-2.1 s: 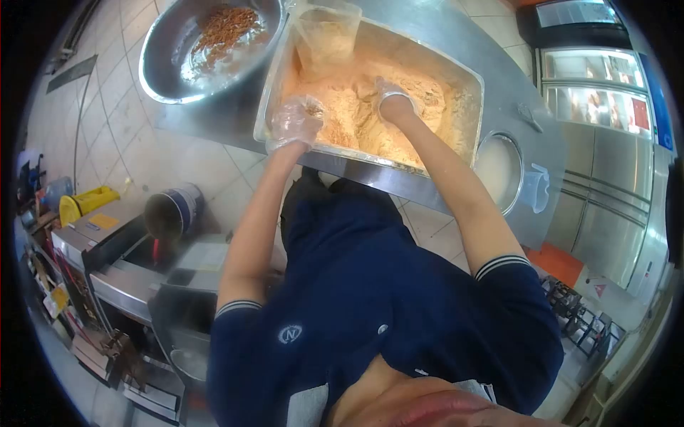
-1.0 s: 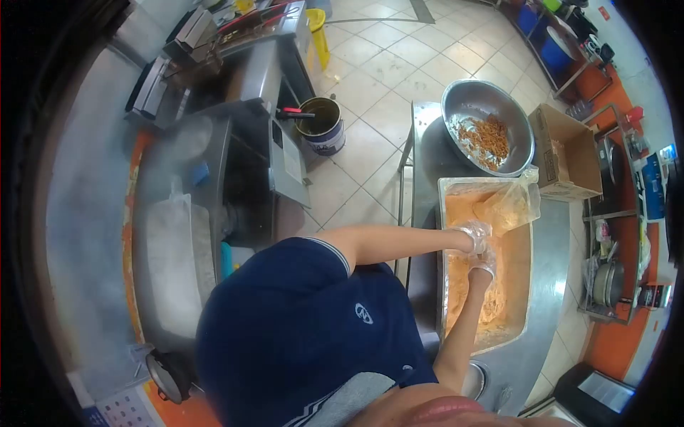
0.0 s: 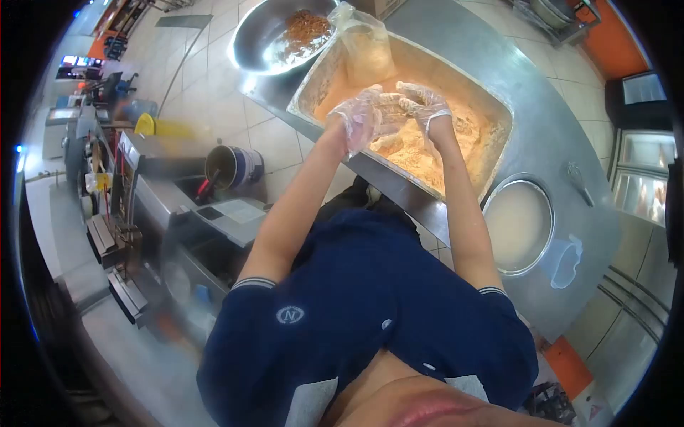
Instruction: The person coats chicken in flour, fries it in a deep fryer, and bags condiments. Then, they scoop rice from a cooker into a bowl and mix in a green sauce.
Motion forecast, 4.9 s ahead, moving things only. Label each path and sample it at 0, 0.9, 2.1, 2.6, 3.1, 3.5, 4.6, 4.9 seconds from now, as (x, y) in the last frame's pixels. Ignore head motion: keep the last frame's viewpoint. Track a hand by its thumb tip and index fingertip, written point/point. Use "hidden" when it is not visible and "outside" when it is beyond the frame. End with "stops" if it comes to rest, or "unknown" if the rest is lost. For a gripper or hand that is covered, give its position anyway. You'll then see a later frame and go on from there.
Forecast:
left hand: (372, 90)/(387, 93) (319, 84)/(317, 71) (384, 87)/(379, 59) (334, 66)/(334, 46) (276, 101)/(256, 74) (167, 134)/(183, 119) (120, 148)/(126, 144) (125, 149)/(127, 148)
right hand: (403, 100)/(401, 90) (400, 79)/(402, 80) (405, 74)/(381, 69) (376, 114)/(366, 101) (271, 62)/(252, 70) (175, 135)/(173, 126) (136, 88)/(141, 90) (114, 116)/(118, 118)

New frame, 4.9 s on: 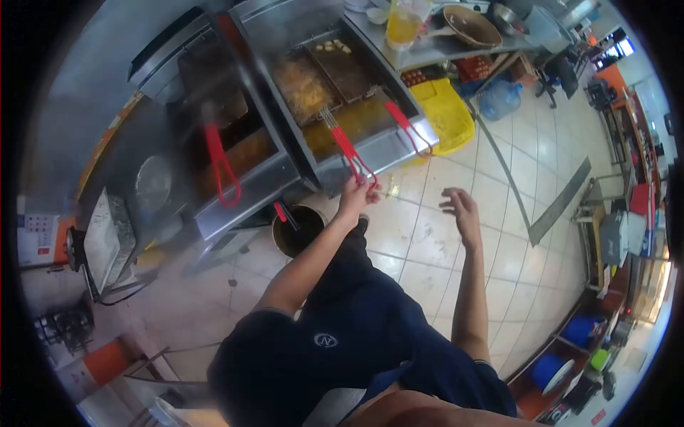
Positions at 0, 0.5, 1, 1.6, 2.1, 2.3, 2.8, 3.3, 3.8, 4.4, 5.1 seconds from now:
left hand: (365, 176)/(369, 177) (369, 178)/(369, 175) (369, 179)/(369, 173) (375, 181)/(380, 185) (373, 183)/(377, 188) (372, 185)/(377, 189) (371, 186)/(378, 190) (372, 182)/(382, 189) (388, 224)/(381, 227) (386, 279)/(383, 282) (373, 344)/(372, 340)
right hand: (455, 193)/(447, 192) (441, 139)/(429, 147) (410, 114)/(415, 120) (429, 143)/(432, 146) (421, 133)/(424, 138) (418, 130)/(420, 135) (403, 120)/(406, 126) (402, 124)/(400, 132) (435, 129)/(434, 140) (412, 110)/(409, 117) (353, 287)/(353, 278)

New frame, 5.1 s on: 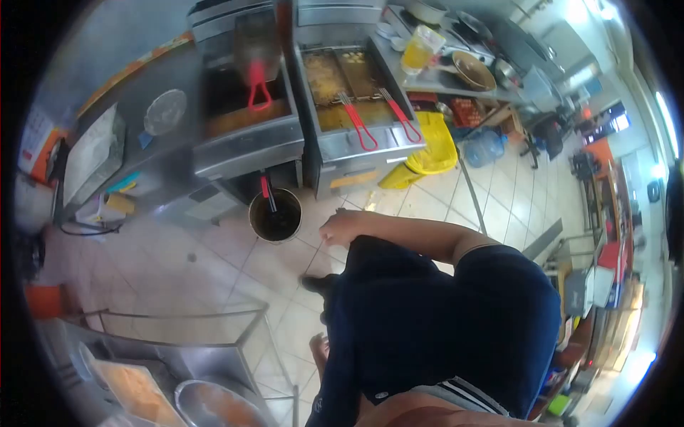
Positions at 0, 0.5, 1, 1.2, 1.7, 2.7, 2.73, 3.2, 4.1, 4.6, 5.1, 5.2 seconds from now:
metal tongs with red grips: hidden hidden hidden (527, 79) (523, 74) (485, 23) (476, 23) (377, 46) (387, 50) (368, 43) (368, 53) (370, 53)
left hand: (325, 341)/(324, 338) (316, 282)/(316, 284) (397, 235)/(394, 235) (378, 234)/(375, 236) (419, 224)/(414, 230) (406, 214)/(402, 215) (402, 214)/(399, 215) (370, 249)/(371, 248) (360, 232)/(362, 235) (363, 239)/(366, 241) stops
right hand: (328, 245)/(328, 238) (439, 239)/(442, 243) (474, 176)/(471, 178) (493, 155)/(489, 157) (516, 80)/(520, 87) (496, 38)/(490, 29) (485, 37)/(479, 28) (389, 54)/(386, 53) (402, 53)/(405, 59) (384, 48)/(380, 46) (380, 52)/(381, 54) (384, 51)/(388, 56)

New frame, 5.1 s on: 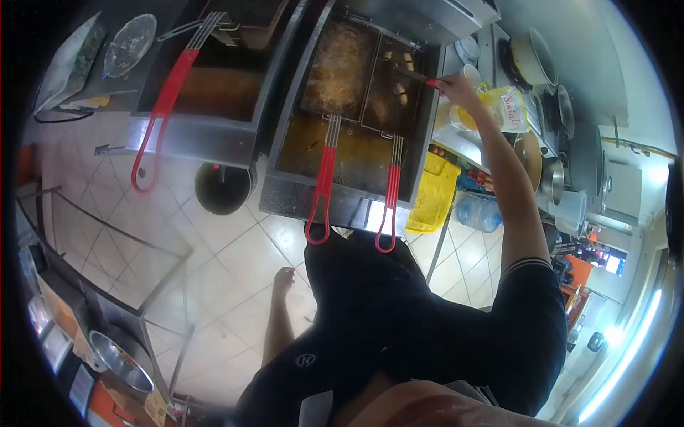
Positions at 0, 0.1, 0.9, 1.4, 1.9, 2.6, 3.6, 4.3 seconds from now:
metal tongs with red grips: (419, 78) (421, 81) (560, 125) (566, 213) (565, 223) hidden hidden hidden
left hand: (290, 270)/(293, 268) (290, 269)/(292, 267) (308, 280)/(313, 273) (369, 274)/(367, 272) (488, 252)/(485, 250) (548, 317)/(552, 318) (544, 306)/(543, 305) (543, 310)/(542, 309)
right hand: (437, 83)/(438, 86) (445, 86)/(444, 95) (558, 142)/(546, 144) (564, 215)/(561, 216) (564, 234)/(559, 229) (521, 319)/(519, 313) (535, 334)/(535, 333) (539, 358)/(538, 359)

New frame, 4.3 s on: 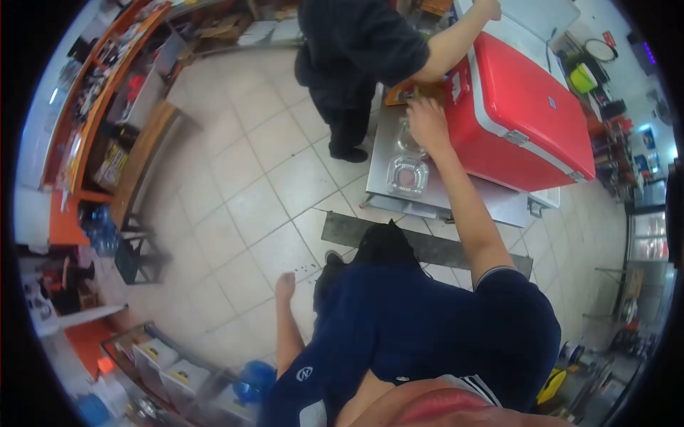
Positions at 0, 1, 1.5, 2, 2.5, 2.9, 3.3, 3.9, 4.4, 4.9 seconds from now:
clear plastic glove: hidden (402, 71) (404, 69) (404, 67) (406, 66) (411, 64) (404, 23) (368, 33) (346, 64) (390, 134)
left hand: (291, 274)/(292, 274) (392, 80)/(393, 71) (403, 76)/(397, 78) (403, 73)/(397, 72) (404, 68)/(401, 65) (406, 72)/(406, 72) (382, 29)/(379, 9) (358, 45)/(353, 42) (336, 71)/(339, 67) (384, 130)/(381, 131)
right hand: (410, 111)/(412, 105) (417, 69)/(419, 69) (415, 72)/(422, 77) (419, 70)/(422, 74) (428, 66)/(428, 69) (424, 60)/(420, 63) (416, 31)/(413, 35) (365, 32)/(374, 29) (355, 69)/(363, 71) (407, 125)/(409, 129)

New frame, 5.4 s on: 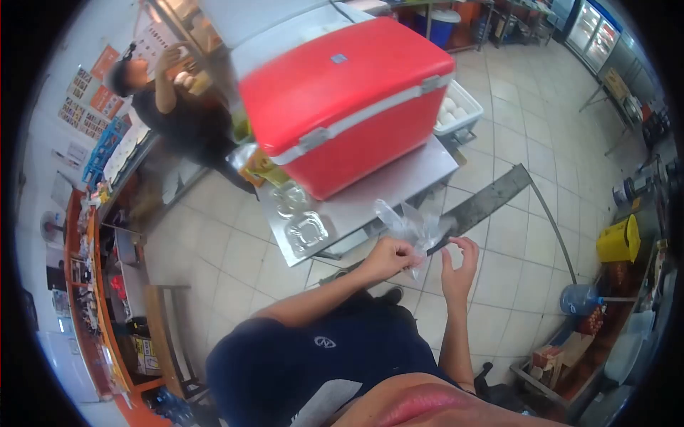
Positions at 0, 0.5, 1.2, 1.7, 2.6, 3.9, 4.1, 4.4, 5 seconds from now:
clear plastic glove: (413, 227) (471, 202) (561, 111) (531, 44) outside outside outside outside outside
left hand: (420, 262)/(417, 262) (480, 224)/(473, 218) (561, 122)/(562, 122) (526, 41)/(527, 44) outside outside outside outside outside
right hand: (447, 250)/(453, 239) (492, 223)/(493, 226) (570, 129)/(569, 129) (538, 52)/(536, 53) outside outside outside outside outside

